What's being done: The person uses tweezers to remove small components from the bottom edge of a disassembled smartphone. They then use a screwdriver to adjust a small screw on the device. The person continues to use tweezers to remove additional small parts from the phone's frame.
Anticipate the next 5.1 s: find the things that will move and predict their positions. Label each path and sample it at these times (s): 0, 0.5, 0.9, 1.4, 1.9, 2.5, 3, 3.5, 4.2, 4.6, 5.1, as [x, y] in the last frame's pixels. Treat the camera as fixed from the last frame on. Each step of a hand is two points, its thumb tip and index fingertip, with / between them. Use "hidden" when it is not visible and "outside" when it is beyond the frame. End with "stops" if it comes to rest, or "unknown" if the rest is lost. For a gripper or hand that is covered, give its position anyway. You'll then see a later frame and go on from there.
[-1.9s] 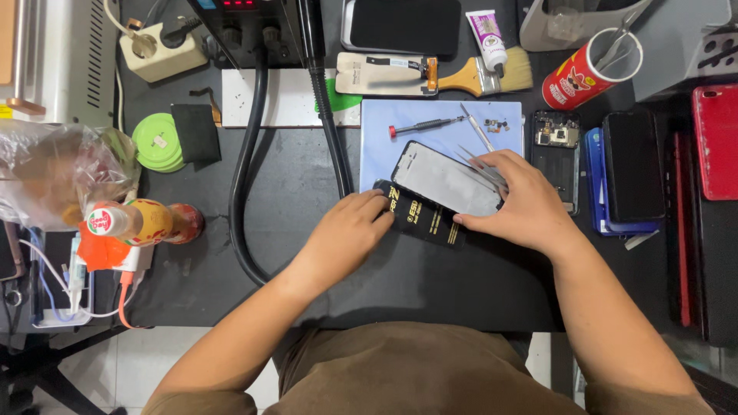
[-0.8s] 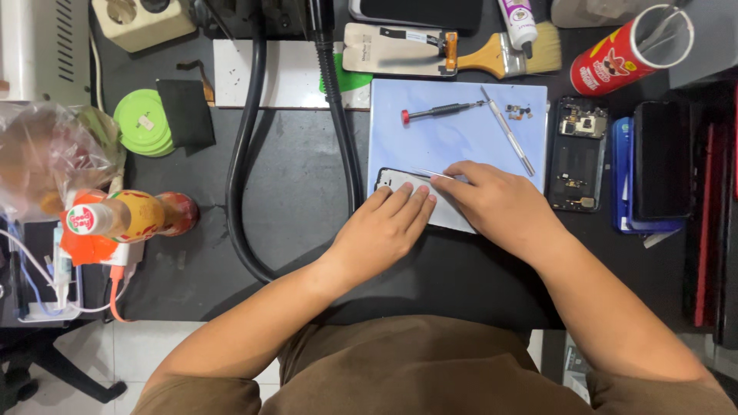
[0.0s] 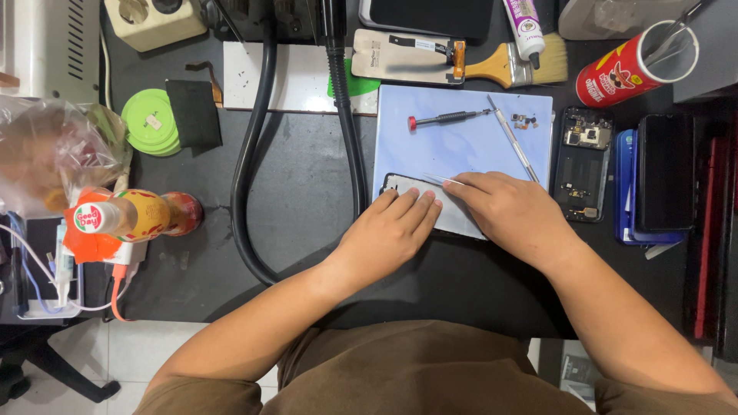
metal tweezers: [464, 186] [463, 185] [465, 186] [465, 185] [467, 186] [466, 188] [456, 185] [459, 184] [457, 186] [445, 182] [464, 182]
right hand: [465, 204]/[449, 185] [463, 204]/[449, 184] [462, 204]/[450, 184] [464, 204]/[451, 186] [468, 205]/[452, 186] [469, 205]/[452, 188] [463, 205]/[445, 185] [466, 201]/[446, 185] [464, 204]/[445, 186] [451, 203]/[434, 183] [467, 197]/[453, 186]

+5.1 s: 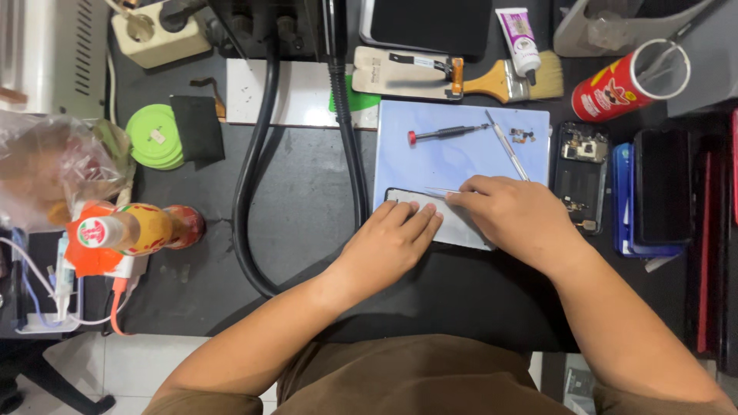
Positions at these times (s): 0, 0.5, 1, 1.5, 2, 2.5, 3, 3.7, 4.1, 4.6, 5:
right hand: [467, 209]/[453, 198] [447, 210]/[442, 197] [447, 207]/[438, 195] [462, 203]/[462, 199] [463, 207]/[454, 200] [454, 202]/[459, 199] [453, 203]/[461, 199] [471, 212]/[455, 198] [468, 212]/[451, 196] [462, 205]/[451, 195] [442, 198]/[439, 149]

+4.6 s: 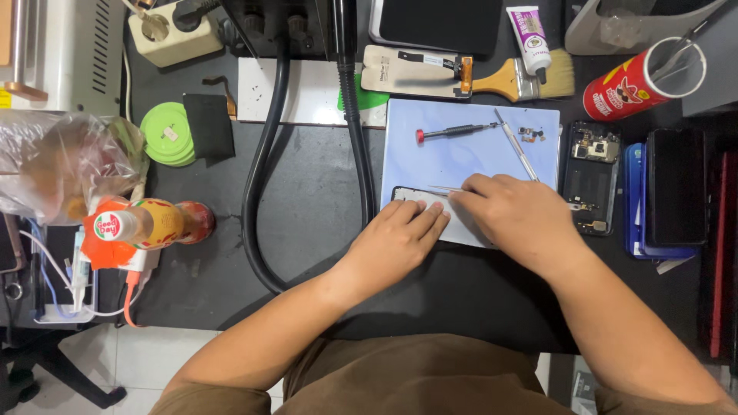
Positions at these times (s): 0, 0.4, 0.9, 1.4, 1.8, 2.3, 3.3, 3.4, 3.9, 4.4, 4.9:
metal tweezers: [467, 193] [472, 195] [453, 186] [442, 177] [427, 175] [429, 178] [454, 170] [463, 170] [424, 172] [427, 181] [447, 184]
right hand: [470, 207]/[459, 197] [450, 199]/[447, 151] [438, 191]/[427, 172] [439, 189]/[447, 166] [417, 189]/[425, 174] [422, 185]/[427, 168] [444, 181]/[455, 159] [452, 181]/[467, 159] [417, 188]/[419, 160] [417, 184]/[427, 175] [436, 191]/[449, 182]

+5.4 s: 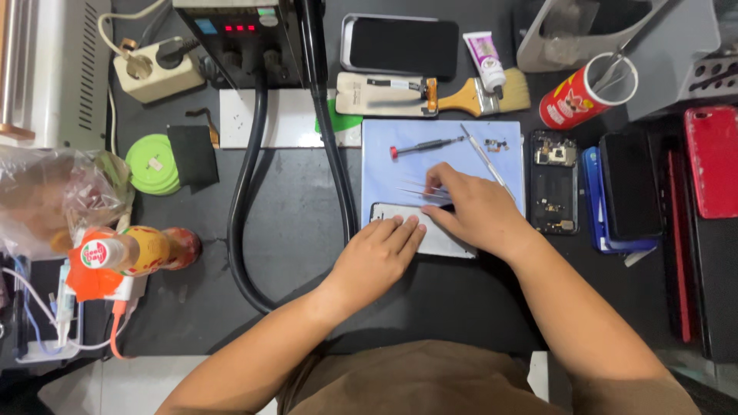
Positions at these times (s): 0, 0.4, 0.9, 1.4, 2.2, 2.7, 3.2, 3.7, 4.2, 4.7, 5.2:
metal tweezers: [443, 195] [422, 203] [419, 207] [433, 191] [426, 190] [431, 189] [427, 192] [430, 192] [434, 197] [442, 207] [443, 208]
right hand: [425, 209]/[435, 183] [411, 204]/[420, 197] [411, 202]/[419, 197] [425, 199]/[448, 189] [401, 207]/[420, 177] [409, 207]/[425, 178] [407, 208]/[424, 182] [404, 209]/[425, 185] [421, 203]/[411, 185] [439, 222]/[427, 211] [445, 225]/[428, 210]

